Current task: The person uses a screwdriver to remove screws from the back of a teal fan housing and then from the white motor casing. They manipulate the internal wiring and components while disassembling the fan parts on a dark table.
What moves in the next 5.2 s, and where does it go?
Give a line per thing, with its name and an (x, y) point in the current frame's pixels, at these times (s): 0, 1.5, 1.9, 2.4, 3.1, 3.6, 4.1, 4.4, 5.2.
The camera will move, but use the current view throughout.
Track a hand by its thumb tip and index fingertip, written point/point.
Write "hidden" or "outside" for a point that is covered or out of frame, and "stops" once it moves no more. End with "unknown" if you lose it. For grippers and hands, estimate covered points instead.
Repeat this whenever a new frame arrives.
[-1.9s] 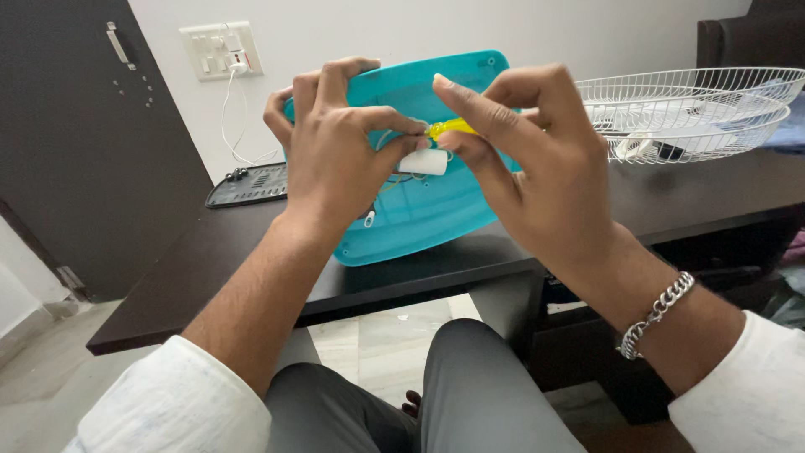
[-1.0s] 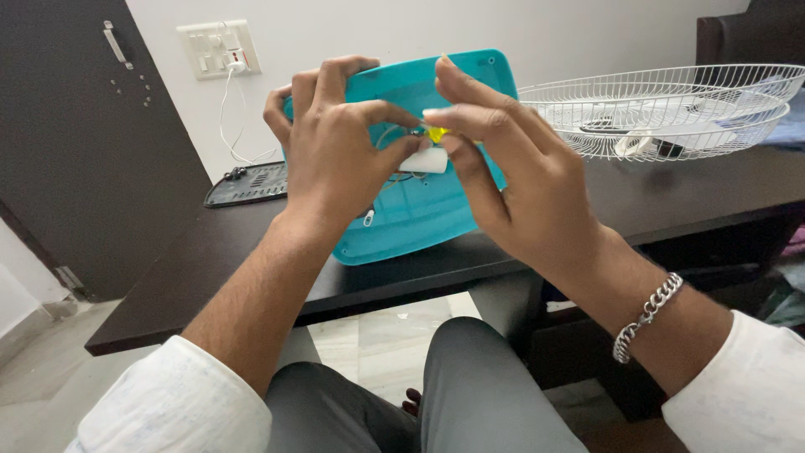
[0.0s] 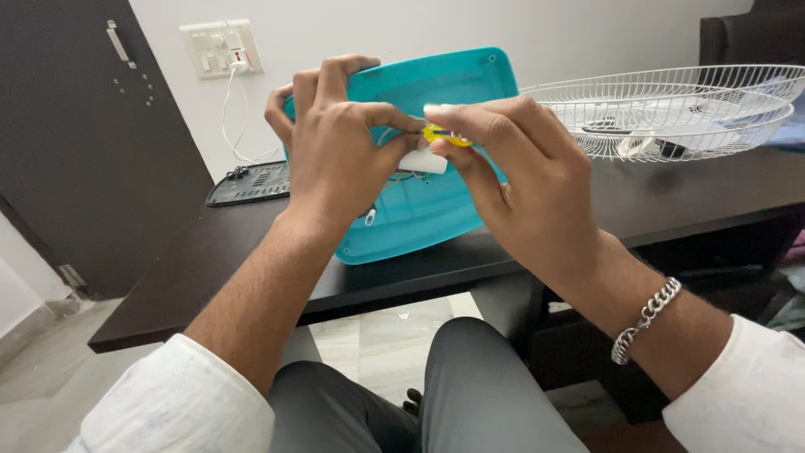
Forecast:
teal fan housing: (406, 159) (412, 159) (412, 158) (414, 158) (417, 155) (419, 154) stops
yellow screwdriver: (447, 136) hidden hidden (432, 126) hidden hidden (463, 153) hidden hidden
left hand: (417, 142)/(410, 129) (423, 145)/(411, 135) (422, 144)/(410, 131) (424, 141)/(416, 133) (427, 141)/(413, 138) (423, 144)/(421, 131) stops
right hand: (435, 147)/(435, 110) (425, 162)/(416, 125) (439, 167)/(420, 143) (454, 130)/(461, 152) (463, 101)/(465, 162) (469, 105)/(488, 157) (451, 182)/(459, 157) (442, 155)/(453, 194) (462, 155)/(450, 171)

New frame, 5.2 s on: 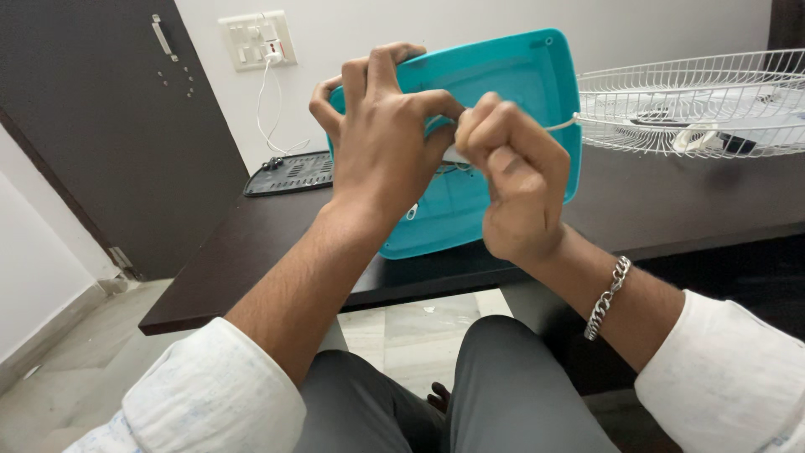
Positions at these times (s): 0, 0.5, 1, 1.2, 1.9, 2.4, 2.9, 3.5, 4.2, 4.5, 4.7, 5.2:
yellow screwdriver: hidden (489, 130) (494, 141) (496, 145) (502, 159) hidden hidden (505, 139) (501, 139) (499, 139) (495, 142) (505, 123)
right hand: (500, 158)/(486, 173) (497, 117)/(478, 119) (530, 140)/(516, 188) (546, 85)/(520, 147) (547, 129)/(510, 178) (540, 124)/(498, 134) (540, 104)/(529, 159) (489, 171)/(483, 137) (464, 113)/(455, 130) (468, 168)/(498, 125) (476, 162)/(489, 135) (505, 139)/(505, 94)

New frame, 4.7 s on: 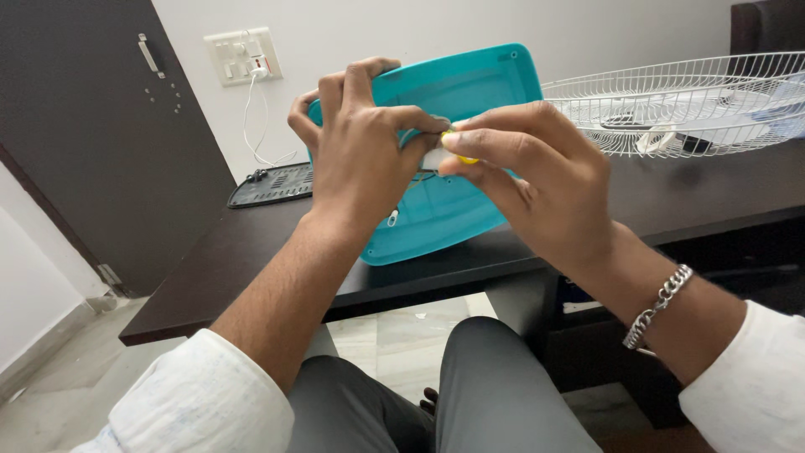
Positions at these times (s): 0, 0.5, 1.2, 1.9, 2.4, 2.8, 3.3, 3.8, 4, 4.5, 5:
yellow screwdriver: (460, 151) (467, 134) (467, 138) (450, 138) (459, 130) (455, 134) (467, 137) (467, 139) (466, 138) (467, 130) (455, 136)
left hand: (441, 146)/(437, 128) (443, 150)/(431, 134) (434, 146)/(424, 131) (439, 140)/(434, 130) (442, 147)/(438, 134) (438, 145)/(433, 133) (439, 141)/(431, 123) (440, 141)/(430, 125) (446, 158)/(422, 89) (461, 164)/(474, 102) (454, 143)/(446, 126)
right hand: (444, 171)/(453, 145) (469, 149)/(464, 107) (452, 160)/(460, 115) (456, 163)/(452, 131) (474, 136)/(466, 116) (461, 149)/(444, 108) (464, 153)/(466, 131) (460, 158)/(459, 106) (462, 159)/(463, 114) (467, 140)/(495, 102) (457, 167)/(474, 146)

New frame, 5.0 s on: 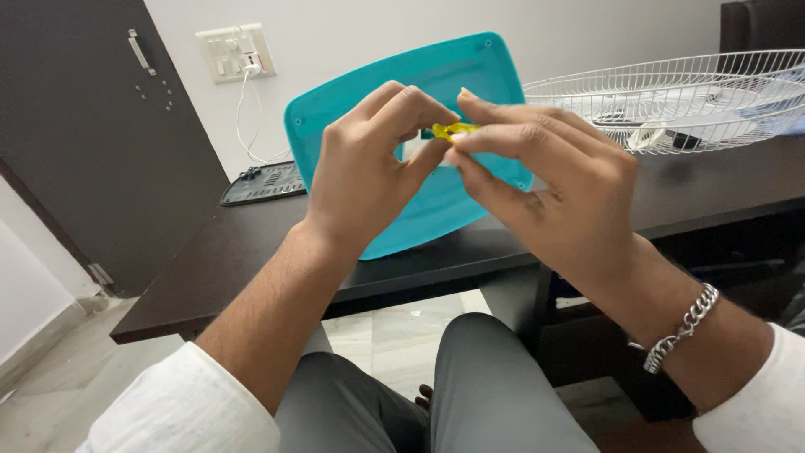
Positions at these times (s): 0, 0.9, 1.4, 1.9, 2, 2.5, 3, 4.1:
yellow screwdriver: (453, 131) (448, 129) (456, 141) (529, 147) (506, 143) (463, 149) (453, 160) (493, 159)
white cylindrical capacitor: (421, 151) (421, 151) (421, 151) (421, 151) (421, 151) (427, 157) (420, 154) (404, 134)
left hand: (451, 138)/(443, 121) (447, 140)/(432, 118) (436, 135)/(422, 122) (425, 135)/(420, 116) (427, 133)/(424, 116) (428, 131)/(424, 121) (402, 126)/(398, 114) (275, 187)/(275, 181)
right hand: (454, 162)/(472, 140) (436, 170)/(428, 141) (440, 167)/(458, 113) (507, 146)/(511, 134) (485, 142)/(486, 136) (428, 171)/(449, 128) (421, 177)/(438, 135) (441, 173)/(460, 129)

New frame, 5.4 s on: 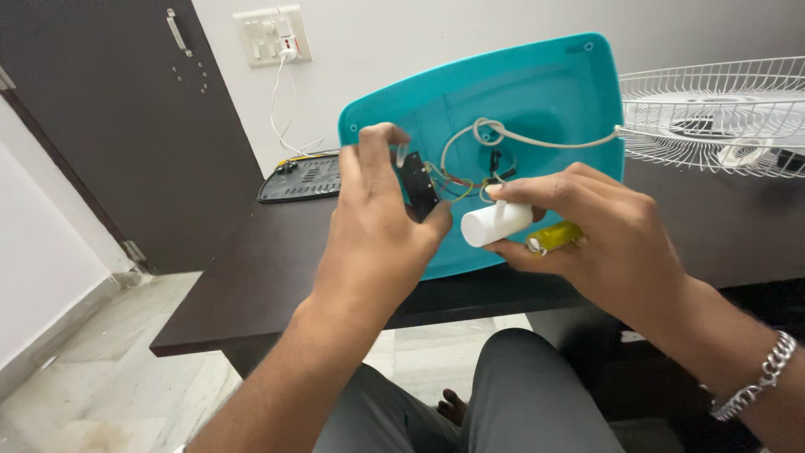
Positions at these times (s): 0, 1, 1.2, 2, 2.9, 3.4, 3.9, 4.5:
teal fan housing: (491, 157) (491, 157) (491, 157) (491, 157) (457, 54) (463, 18) (510, 88) (559, 162)
yellow screwdriver: (553, 238) (520, 262) (547, 277) (675, 194) (715, 120) (667, 193) (558, 306) (406, 294)
white cylindrical capacitor: (496, 223) (472, 237) (508, 261) (641, 196) (650, 143) (624, 204) (494, 255) (358, 308)
black switch block with white buttons: (419, 185) (409, 224) (467, 232) (590, 176) (620, 120) (581, 188) (493, 282) (372, 265)
left hand: (445, 203)/(396, 139) (428, 245)/(414, 198) (494, 259)/(485, 212) (401, 185)/(298, 154) (363, 109)/(331, 48) outside unknown
right hand: (493, 250)/(499, 192) (471, 264)/(492, 175) (506, 290)/(527, 165) (596, 204)/(604, 165) (625, 130)/(617, 99) (583, 208)/(579, 168) (511, 301)/(524, 256) (354, 274)/(362, 267)

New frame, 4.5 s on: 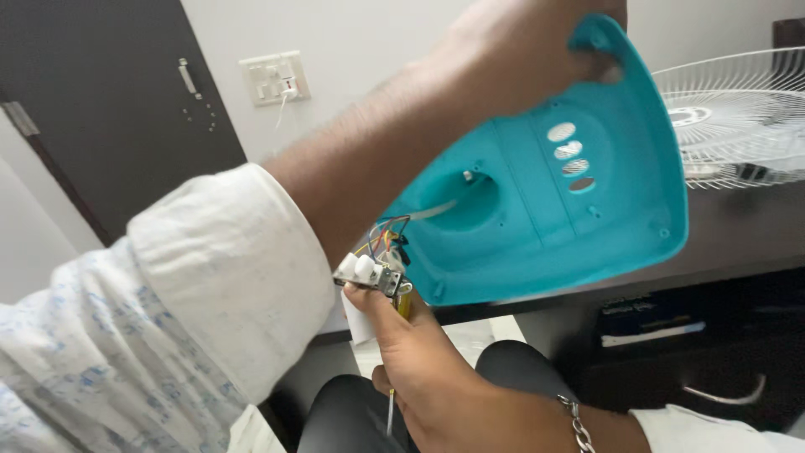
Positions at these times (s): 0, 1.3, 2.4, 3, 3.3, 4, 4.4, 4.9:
teal fan housing: (535, 182) (530, 195) (504, 202) (506, 198) (504, 194) (463, 170) (435, 175) (449, 200)
yellow screwdriver: (402, 305) (388, 300) (648, 117) (669, 119) (653, 95) (680, 156) (694, 149) (690, 117)
white cylindrical capacitor: (358, 317) (342, 313) (321, 273) (357, 263) (357, 263) (357, 263) hidden hidden
black switch block with white buttons: (371, 276) (311, 276) (305, 247) (329, 309) stops
stacked white wire fan grilles: (729, 120) (729, 120) (729, 120) (729, 120) (729, 120) (712, 134) (699, 136) (691, 150)
left hand: (614, 72)/(615, 24) (378, 282)/(378, 245) (346, 252)/(341, 231) (404, 209)/(370, 153) (392, 158)/(394, 151) (357, 154)/(360, 151) (339, 146)/(345, 146) (356, 188)/(336, 159)
right hand: (355, 285)/(363, 282) (372, 336)/(364, 308) (565, 135)/(616, 138) (617, 107)/(624, 134) (612, 103)/(627, 122) (668, 190)/(705, 177) (668, 193)/(716, 166) (630, 162)/(697, 142)

